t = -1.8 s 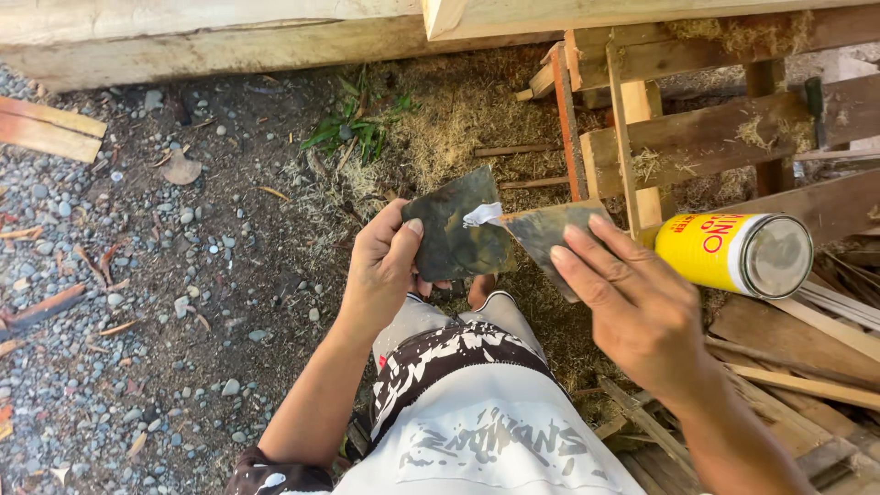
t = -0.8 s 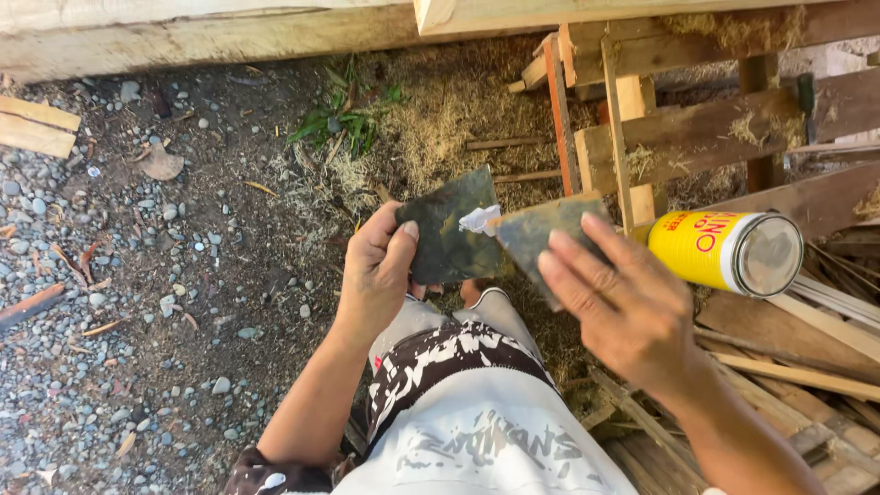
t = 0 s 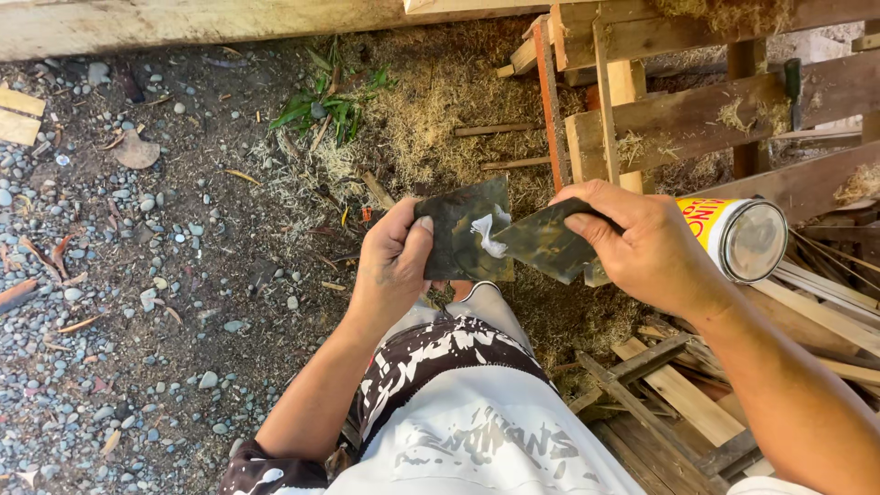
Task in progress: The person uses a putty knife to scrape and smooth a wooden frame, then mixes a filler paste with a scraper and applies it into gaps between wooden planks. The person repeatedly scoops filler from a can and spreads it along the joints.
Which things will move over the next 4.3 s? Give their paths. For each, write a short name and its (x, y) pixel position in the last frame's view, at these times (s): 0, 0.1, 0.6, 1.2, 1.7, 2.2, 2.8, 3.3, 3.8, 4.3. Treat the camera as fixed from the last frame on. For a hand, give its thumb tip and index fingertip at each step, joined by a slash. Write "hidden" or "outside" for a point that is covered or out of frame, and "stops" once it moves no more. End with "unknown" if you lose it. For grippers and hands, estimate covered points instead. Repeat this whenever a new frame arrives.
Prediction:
dark metal scraper blade with a dab of filler: (462, 231) (464, 231) (467, 231) (469, 246) (467, 233) (468, 227) (454, 220) (465, 225) (484, 236) (486, 235)
dark metal scraper blade with a rusty edge: (553, 241) (555, 225) (556, 246) (569, 251) (564, 247) (560, 231) (545, 220) (567, 233) (571, 218) (572, 213)
left hand: (429, 219)/(442, 229) (430, 215)/(443, 227) (431, 212)/(445, 226) (431, 224)/(442, 241) (431, 211)/(445, 225) (434, 202)/(442, 222) (421, 209)/(424, 229) (429, 211)/(436, 229) (451, 211)/(452, 233) (458, 205)/(459, 229)
right hand: (570, 222)/(554, 205) (581, 230)/(557, 217) (574, 281)/(547, 259) (579, 287)/(553, 271) (576, 287)/(549, 266) (582, 274)/(547, 248) (565, 284)/(542, 262) (588, 253)/(579, 232) (582, 197)/(575, 170) (586, 199)/(580, 178)

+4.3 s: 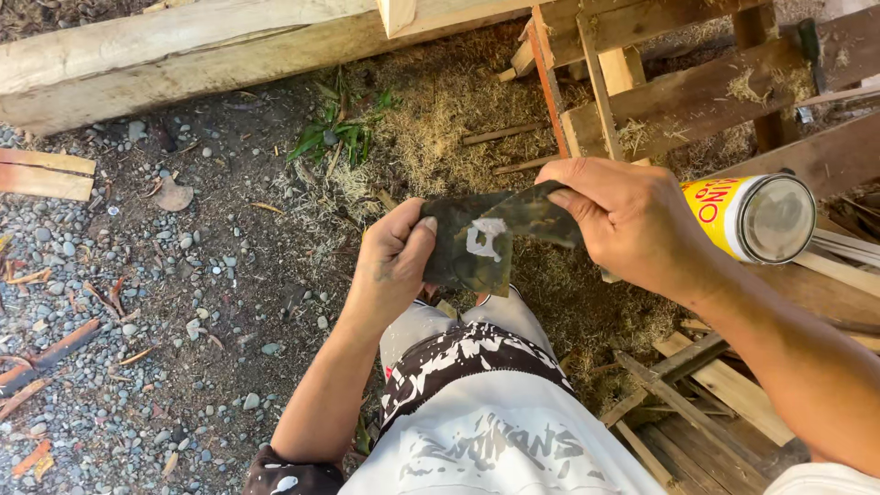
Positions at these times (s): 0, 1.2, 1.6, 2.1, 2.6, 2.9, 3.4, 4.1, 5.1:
dark metal scraper blade with a dab of filler: (466, 243) (465, 204) (470, 219) (467, 229) (468, 234) (468, 226) (470, 223) (470, 213) (488, 235)
dark metal scraper blade with a rusty edge: (542, 214) (547, 225) (571, 226) (610, 209) (577, 229) (580, 226) (564, 238) (560, 223) (584, 207)
left hand: (436, 217)/(440, 240) (423, 198)/(442, 192) (427, 201)/(445, 201) (428, 202)/(433, 224) (432, 202)/(438, 226) (434, 197)/(442, 218) (434, 193)/(439, 214) (434, 191)/(436, 215) (452, 206)/(454, 231)
right hand: (554, 199)/(544, 180) (571, 274)/(547, 254) (597, 272)/(567, 268) (655, 198)/(635, 160) (589, 204)/(567, 174) (608, 221)/(584, 200) (603, 289)/(556, 262) (597, 286)/(558, 263) (623, 202)/(608, 174)

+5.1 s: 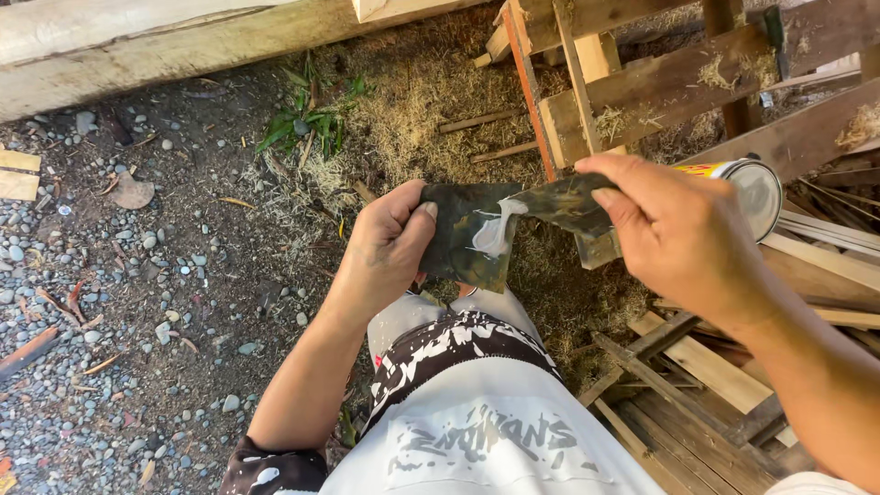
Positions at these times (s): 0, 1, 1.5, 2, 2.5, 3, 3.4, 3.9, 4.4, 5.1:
dark metal scraper blade with a dab of filler: (469, 234) (479, 231) (478, 225) (482, 204) (539, 216) (540, 225) (531, 223) (530, 225) (524, 218) (517, 209)
dark metal scraper blade with a rusty edge: (565, 203) (556, 230) (560, 241) (578, 239) (649, 246) (625, 212) (632, 207) (608, 209) (614, 202) (607, 216)
left hand: (432, 205)/(434, 231) (445, 199)/(443, 225) (448, 193)/(459, 204) (467, 179)/(472, 194) (515, 186)/(511, 202) (521, 190)/(508, 212) (509, 188)/(497, 212) (507, 186)/(496, 211) (506, 179)/(494, 206) (490, 174)/(487, 197)
right hand: (603, 199)/(588, 170) (591, 236)/(575, 218) (560, 303)/(556, 279) (568, 299)/(574, 276) (666, 279)/(663, 259) (648, 198)/(647, 170) (650, 197)/(636, 172) (629, 194)/(622, 168) (636, 188)/(628, 157) (638, 213)/(628, 185)

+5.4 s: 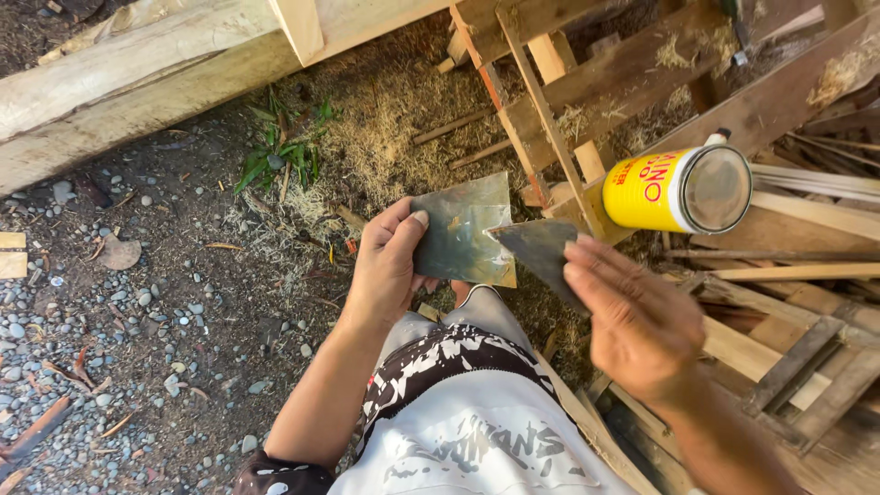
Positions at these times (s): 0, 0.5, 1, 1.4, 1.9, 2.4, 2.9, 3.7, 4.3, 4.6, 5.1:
dark metal scraper blade with a dab of filler: (463, 232) (453, 238) (213, 271) outside outside outside outside outside outside outside outside
dark metal scraper blade with a rusty edge: (547, 256) (547, 258) (391, 206) (219, 136) outside outside outside outside outside outside outside
left hand: (424, 212)/(440, 226) (411, 217)/(431, 218) (153, 271)/(179, 257) outside outside outside outside outside outside outside outside
right hand: (589, 281)/(570, 269) (568, 302)/(546, 292) (427, 215)/(413, 205) (240, 110)/(226, 105) outside outside outside outside outside outside outside

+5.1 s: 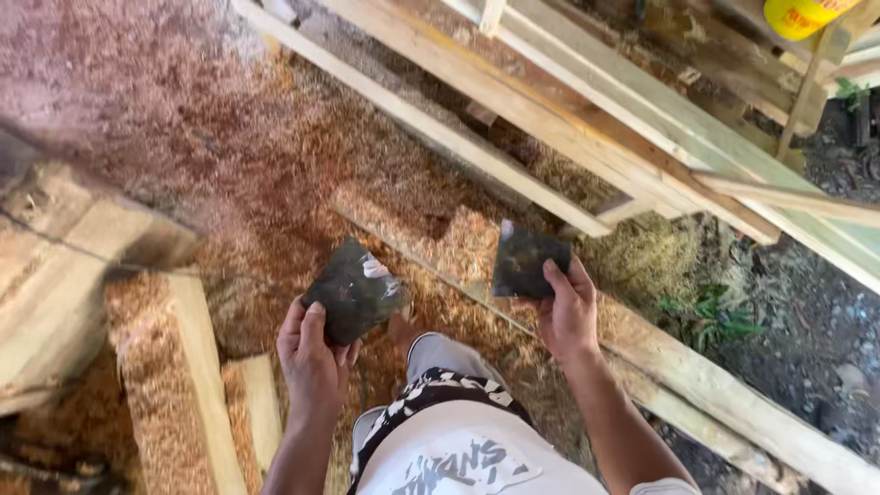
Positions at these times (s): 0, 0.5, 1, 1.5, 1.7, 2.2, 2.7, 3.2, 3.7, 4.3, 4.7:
dark metal scraper blade with a dab of filler: (353, 293) (224, 166) (229, 20) (394, 87) (485, 161) (671, 328) (865, 475) outside outside outside outside
dark metal scraper blade with a rusty edge: (529, 261) (412, 132) (396, 113) (459, 207) (521, 297) outside outside outside outside outside outside
left hand: (313, 306)/(326, 305) (186, 172)/(199, 170) (184, 8)/(195, 11) (370, 61)/(374, 67) (464, 132)/(459, 137) (663, 301)/(661, 314) (837, 437)/(841, 446) outside outside outside outside
right hand: (550, 262)/(544, 242) (429, 120)/(428, 111) (408, 127)/(418, 118) (472, 227)/(479, 219) (531, 324)/(536, 315) outside outside outside outside outside outside

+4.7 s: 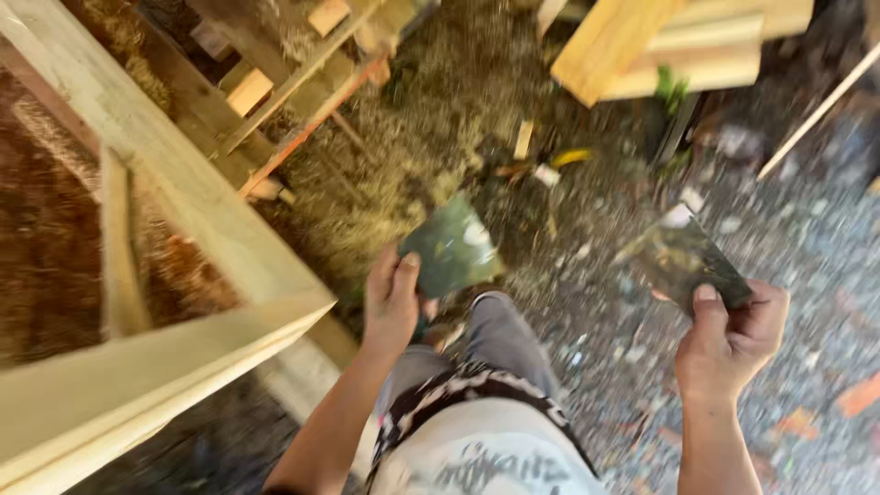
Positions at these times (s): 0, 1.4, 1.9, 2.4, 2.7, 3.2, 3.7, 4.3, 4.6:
dark metal scraper blade with a dab of filler: (450, 247) (383, 39) outside outside outside outside outside outside outside
dark metal scraper blade with a rusty edge: (685, 263) (425, 9) outside outside outside outside outside outside outside
left hand: (411, 254)/(422, 251) (353, 74)/(358, 59) outside outside outside outside outside outside outside
right hand: (712, 285)/(729, 292) (448, 24)/(447, 9) outside outside outside outside outside outside outside

